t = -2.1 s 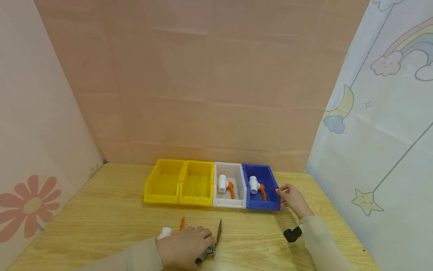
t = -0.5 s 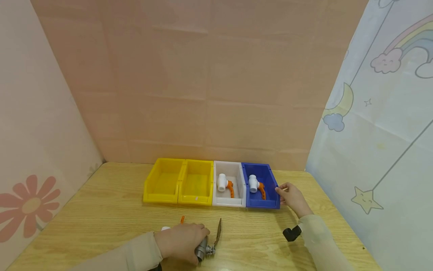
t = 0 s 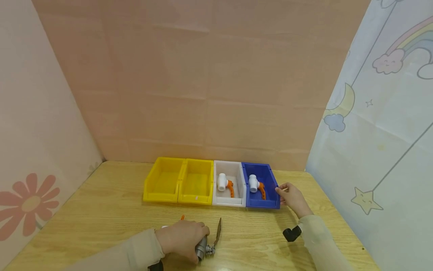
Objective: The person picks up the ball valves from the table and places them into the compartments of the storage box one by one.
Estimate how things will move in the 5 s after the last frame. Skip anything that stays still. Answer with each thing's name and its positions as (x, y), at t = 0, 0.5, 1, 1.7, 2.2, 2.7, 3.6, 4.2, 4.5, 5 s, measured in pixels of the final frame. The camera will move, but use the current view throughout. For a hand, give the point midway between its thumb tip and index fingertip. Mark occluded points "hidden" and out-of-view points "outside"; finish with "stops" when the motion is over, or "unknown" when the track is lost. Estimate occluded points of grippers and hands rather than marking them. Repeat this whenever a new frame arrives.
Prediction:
metal ball valve: (204, 248) (204, 248) (202, 245) (194, 206) (192, 186) (194, 182) (196, 182) (199, 183) stops
left hand: (205, 253) (205, 252) (203, 252) (197, 213) (196, 193) (196, 186) (199, 185) (201, 186) stops

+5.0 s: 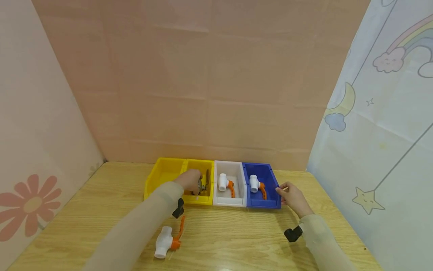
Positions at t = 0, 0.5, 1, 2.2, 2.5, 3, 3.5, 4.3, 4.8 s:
left hand: (202, 188) (202, 189) (202, 189) (199, 190) (199, 190) (199, 190) (202, 180) (198, 179) (199, 187)

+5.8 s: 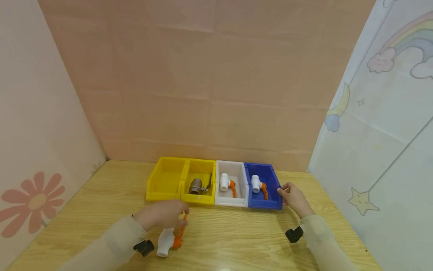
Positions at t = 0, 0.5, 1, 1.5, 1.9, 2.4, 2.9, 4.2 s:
white ball valve with orange handle: (168, 241) (168, 241) (168, 242) (169, 241) (169, 241) (172, 237) (172, 209) (167, 173)
left hand: (189, 225) (180, 243) (174, 253) (173, 253) (172, 253) (173, 247) (175, 219) (171, 179)

